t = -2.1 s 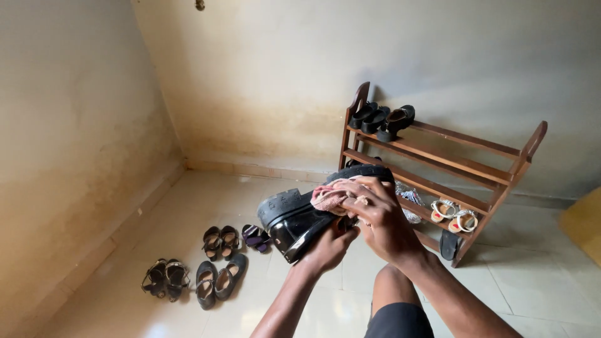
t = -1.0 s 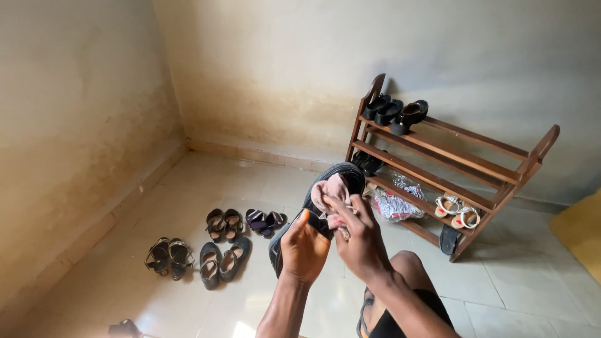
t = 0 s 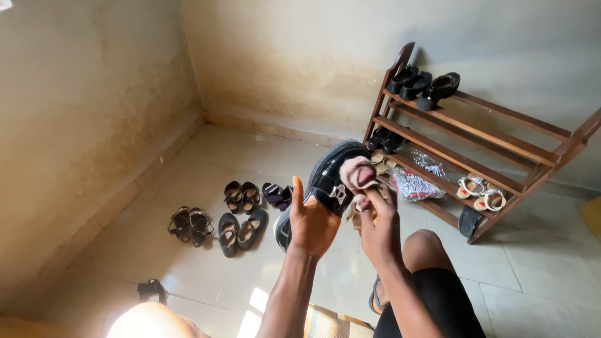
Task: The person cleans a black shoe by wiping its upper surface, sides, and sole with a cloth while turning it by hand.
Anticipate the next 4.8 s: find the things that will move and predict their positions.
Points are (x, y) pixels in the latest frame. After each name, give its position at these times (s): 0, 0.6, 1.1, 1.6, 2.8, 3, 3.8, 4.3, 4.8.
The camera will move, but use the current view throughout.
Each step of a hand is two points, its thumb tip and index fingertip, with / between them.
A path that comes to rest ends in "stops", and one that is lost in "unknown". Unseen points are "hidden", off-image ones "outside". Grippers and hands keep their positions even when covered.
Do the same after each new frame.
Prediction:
black patent loafer: (324, 186) (336, 197) (333, 192) (332, 189) (334, 199) (338, 198) (337, 201) (332, 186) (330, 191)
pink cloth: (359, 177) (374, 185) (378, 176) (372, 170) (355, 191) (380, 186) (361, 187) (364, 187) (367, 198)
left hand: (295, 181)/(340, 173) (312, 186)/(357, 181) (303, 185)/(354, 179) (301, 181)/(355, 176) (302, 184)/(359, 182) (307, 186)/(367, 187) (316, 184)/(371, 188) (280, 186)/(341, 169) (282, 189)/(341, 174)
right hand: (362, 204)/(360, 184) (374, 219)/(364, 191) (377, 211)/(368, 190) (375, 207)/(370, 180) (367, 218)/(365, 198) (384, 212)/(386, 186) (368, 217)/(365, 202) (358, 210)/(362, 193) (367, 217)/(368, 206)

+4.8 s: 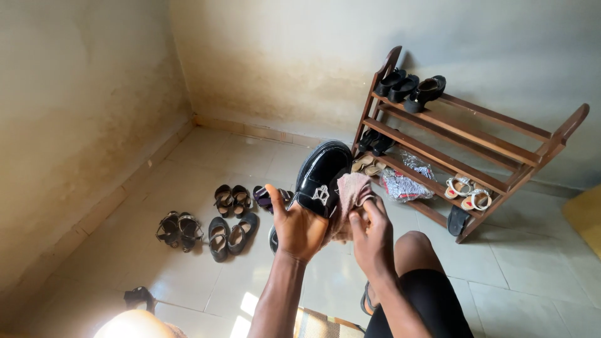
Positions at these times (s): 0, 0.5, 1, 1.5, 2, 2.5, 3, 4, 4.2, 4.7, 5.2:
pink cloth: (352, 194) (342, 193) (328, 195) (321, 187) (335, 182) (342, 180) (332, 190) (337, 188) (361, 180) stops
left hand: (268, 187)/(327, 171) (276, 185)/(341, 186) (257, 188)/(321, 173) (270, 191)/(326, 181) (276, 188)/(335, 180) (281, 187)/(340, 182) (275, 189)/(334, 180) (276, 188)/(336, 181) (277, 187)/(335, 177) (288, 189)/(343, 186) (291, 190)/(345, 191)
right hand: (353, 213)/(353, 203) (348, 212)/(346, 206) (334, 217)/(328, 209) (318, 212)/(313, 199) (325, 208)/(323, 193) (322, 208)/(327, 184) (314, 216)/(316, 198) (318, 216)/(319, 200) (341, 199)/(351, 180) (342, 199)/(350, 181) (336, 202)/(348, 180)

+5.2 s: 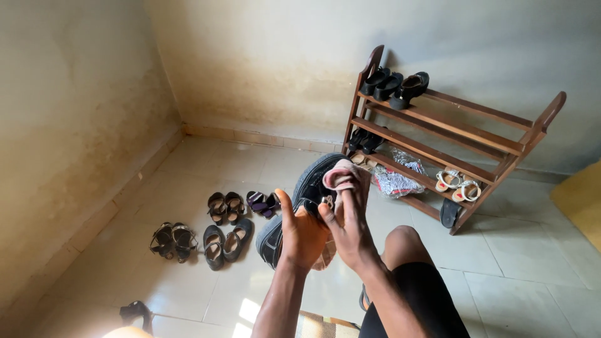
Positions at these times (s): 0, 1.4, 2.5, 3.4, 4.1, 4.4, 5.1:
black patent loafer: (306, 200) (289, 219) (303, 188) (293, 200) (291, 197) (292, 198) (306, 185)
pink cloth: (344, 180) (321, 186) (340, 194) (309, 177) (323, 166) (323, 170) (322, 230)
left hand: (277, 194)/(331, 191) (350, 238)/(341, 214) (304, 211)/(310, 180) (302, 200)/(320, 191) (296, 193)/(310, 184) (303, 196)/(319, 189) (268, 192)/(305, 173)
right hand: (320, 203)/(332, 180) (311, 210)/(312, 201) (347, 194)/(344, 170) (321, 192)/(306, 178) (334, 181)/(321, 161) (330, 191)/(319, 176) (325, 217)/(332, 196)

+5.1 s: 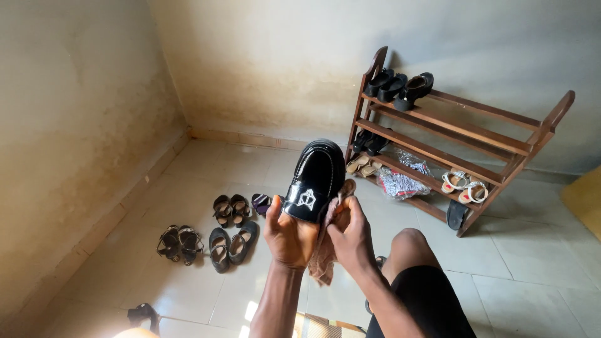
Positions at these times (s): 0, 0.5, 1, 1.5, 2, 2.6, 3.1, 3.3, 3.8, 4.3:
black patent loafer: (312, 190) (310, 190) (310, 189) (300, 187) (311, 192) (306, 205) (310, 194) (306, 198) (292, 204) (284, 215)
pink cloth: (328, 235) (329, 231) (334, 225) (336, 199) (341, 188) (321, 189) (338, 217) (343, 208) (364, 174) (331, 146)
left hand: (274, 197)/(310, 178) (255, 198)/(309, 178) (248, 199)/(306, 178) (237, 199)/(298, 176) (253, 197)/(311, 180) (275, 199)/(322, 188) (288, 196)/(314, 183) (300, 198)/(322, 188) (315, 198)/(319, 191) (320, 201)/(318, 195)
right hand: (331, 222)/(337, 200) (331, 218)/(335, 204) (338, 211)/(344, 200) (337, 197)/(340, 185) (347, 176)/(349, 167) (323, 202)/(316, 190) (353, 192)/(356, 174) (363, 174)/(353, 169) (358, 143)/(357, 142) (320, 163)/(323, 149)

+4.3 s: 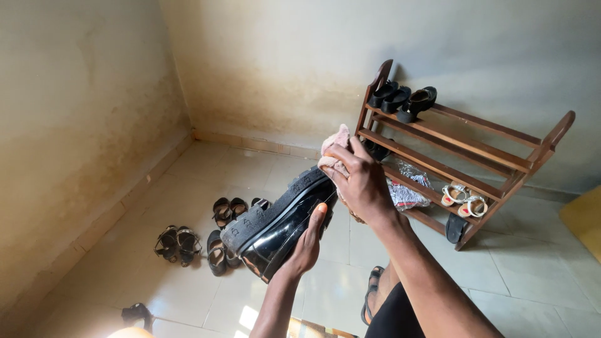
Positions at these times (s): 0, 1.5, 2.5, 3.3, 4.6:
black patent loafer: (286, 218) (289, 216) (306, 213) stops
pink cloth: (336, 152) (354, 195) (342, 183) (344, 210) (343, 198)
left hand: (323, 206)/(320, 200) (307, 205)/(318, 203) (281, 207)/(299, 200) (287, 208)/(302, 201) (282, 211)/(309, 197)
right hand: (324, 168)/(328, 155) (358, 171)/(355, 170) (342, 183)/(341, 173) (352, 190)/(349, 182) (342, 192)/(348, 187)

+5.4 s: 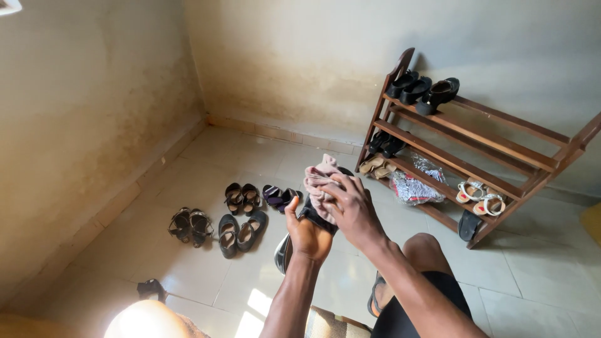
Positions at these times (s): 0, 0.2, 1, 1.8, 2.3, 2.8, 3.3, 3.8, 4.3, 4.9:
black patent loafer: (316, 214) (322, 210) (308, 201) (314, 215) (319, 200) (307, 206) (308, 196) (314, 210) (320, 202) (308, 196)
pink cloth: (320, 184) (349, 180) (331, 184) (322, 182) (319, 203) (326, 176) (336, 196) (327, 185) (348, 174) (340, 193)
left hand: (295, 197)/(326, 184) (297, 199)/(328, 189) (283, 193)/(317, 179) (293, 192)/(333, 187) (268, 194)/(326, 180) (271, 189)/(323, 176) (262, 191)/(315, 175) (278, 192)/(324, 179) (278, 190)/(330, 180) (258, 191)/(313, 175)
right hand: (329, 204)/(323, 186) (355, 192)/(353, 172) (339, 199)/(340, 182) (327, 202)/(318, 186) (319, 230)/(316, 212) (332, 194)/(328, 175) (341, 208)/(341, 196) (331, 206)/(321, 187) (352, 189)/(348, 169) (345, 206)/(336, 189)

